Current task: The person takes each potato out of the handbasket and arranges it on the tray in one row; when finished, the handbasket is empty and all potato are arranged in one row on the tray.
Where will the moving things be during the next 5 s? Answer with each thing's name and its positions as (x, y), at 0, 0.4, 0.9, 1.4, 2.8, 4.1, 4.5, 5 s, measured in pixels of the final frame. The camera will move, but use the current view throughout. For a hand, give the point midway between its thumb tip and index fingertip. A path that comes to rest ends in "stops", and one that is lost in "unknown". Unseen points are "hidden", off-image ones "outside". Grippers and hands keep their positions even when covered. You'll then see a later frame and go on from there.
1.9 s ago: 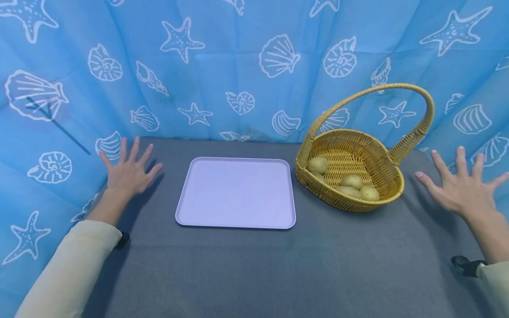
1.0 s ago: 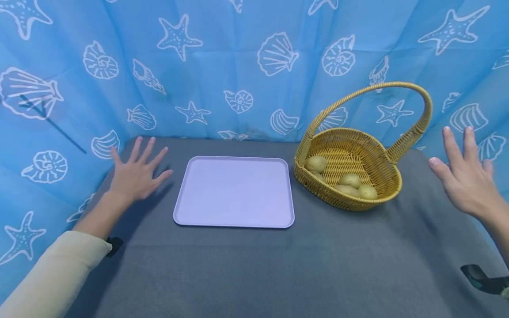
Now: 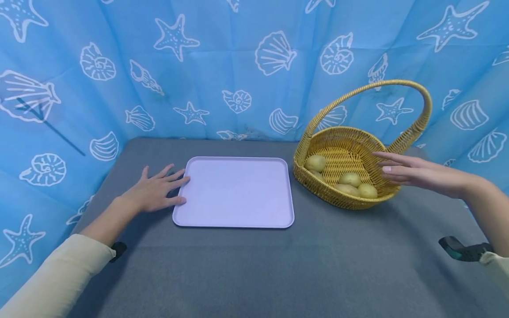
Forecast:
small round yellow potato: (367, 191) (367, 191) (367, 191) (367, 192) (334, 178) (206, 208) (190, 211) (183, 210)
right hand: (385, 161) (373, 178) (370, 186) (369, 188) (338, 175) (208, 206) (192, 208) (191, 209)

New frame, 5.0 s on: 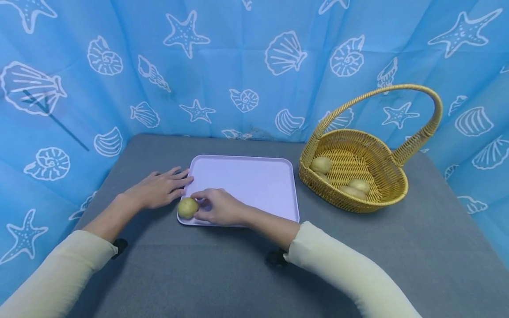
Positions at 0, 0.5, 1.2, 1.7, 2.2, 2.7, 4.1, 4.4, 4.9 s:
small round yellow potato: (359, 186) (359, 186) (359, 186) (359, 186) (359, 186) (358, 185) (339, 180) (308, 185) (252, 195)
right hand: (197, 208) (245, 203) (348, 172) (365, 180) (363, 182) (360, 186) (337, 180) (307, 188) (252, 198)

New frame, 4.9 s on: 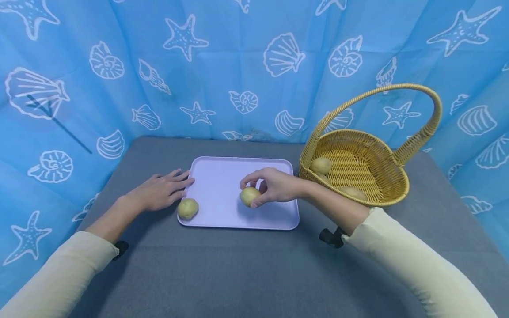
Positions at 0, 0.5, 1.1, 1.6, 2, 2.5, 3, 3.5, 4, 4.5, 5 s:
small round yellow potato: (251, 196) (214, 212) (208, 214) stops
large oval brownish potato: (352, 193) (352, 193) (352, 193) (352, 193) (352, 193) (352, 193) (352, 193) (352, 193) (350, 193) (352, 192) (357, 183)
right hand: (251, 199) (214, 212) (211, 212) (219, 212) (263, 209) (331, 183) (359, 184) (358, 189) (354, 193) (356, 193) (358, 180)

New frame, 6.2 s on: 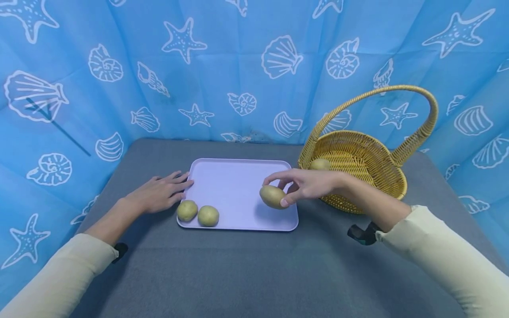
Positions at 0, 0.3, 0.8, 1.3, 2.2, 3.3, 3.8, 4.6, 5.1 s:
large oval brownish potato: (274, 197) (258, 204) (242, 211) (237, 216) stops
right hand: (276, 195) (260, 205) (242, 212) (241, 217) (299, 186) (336, 160) (326, 164) stops

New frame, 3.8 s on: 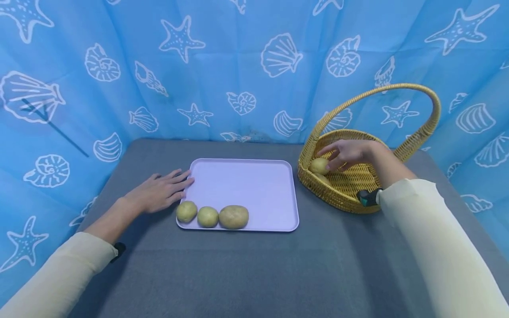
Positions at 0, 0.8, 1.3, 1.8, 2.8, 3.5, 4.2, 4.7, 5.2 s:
medium round yellow potato: (320, 165) (318, 166) (324, 164) (332, 165) (288, 202) (263, 216) stops
right hand: (326, 164) (323, 168) (325, 166) (334, 163) (291, 203) (268, 214) (273, 209) (312, 186) (331, 176)

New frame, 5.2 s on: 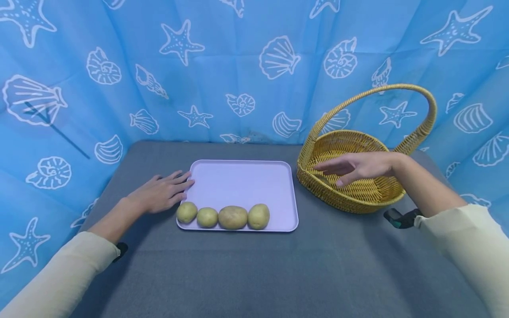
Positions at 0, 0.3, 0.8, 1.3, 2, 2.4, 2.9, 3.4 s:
elongated yellow potato: (320, 178) (320, 178) (320, 178) (320, 178) (325, 170) (323, 178) (299, 200) (281, 215)
right hand: (329, 176) (330, 178) (326, 178) (323, 178) (327, 169) (327, 177) (303, 200) (284, 217)

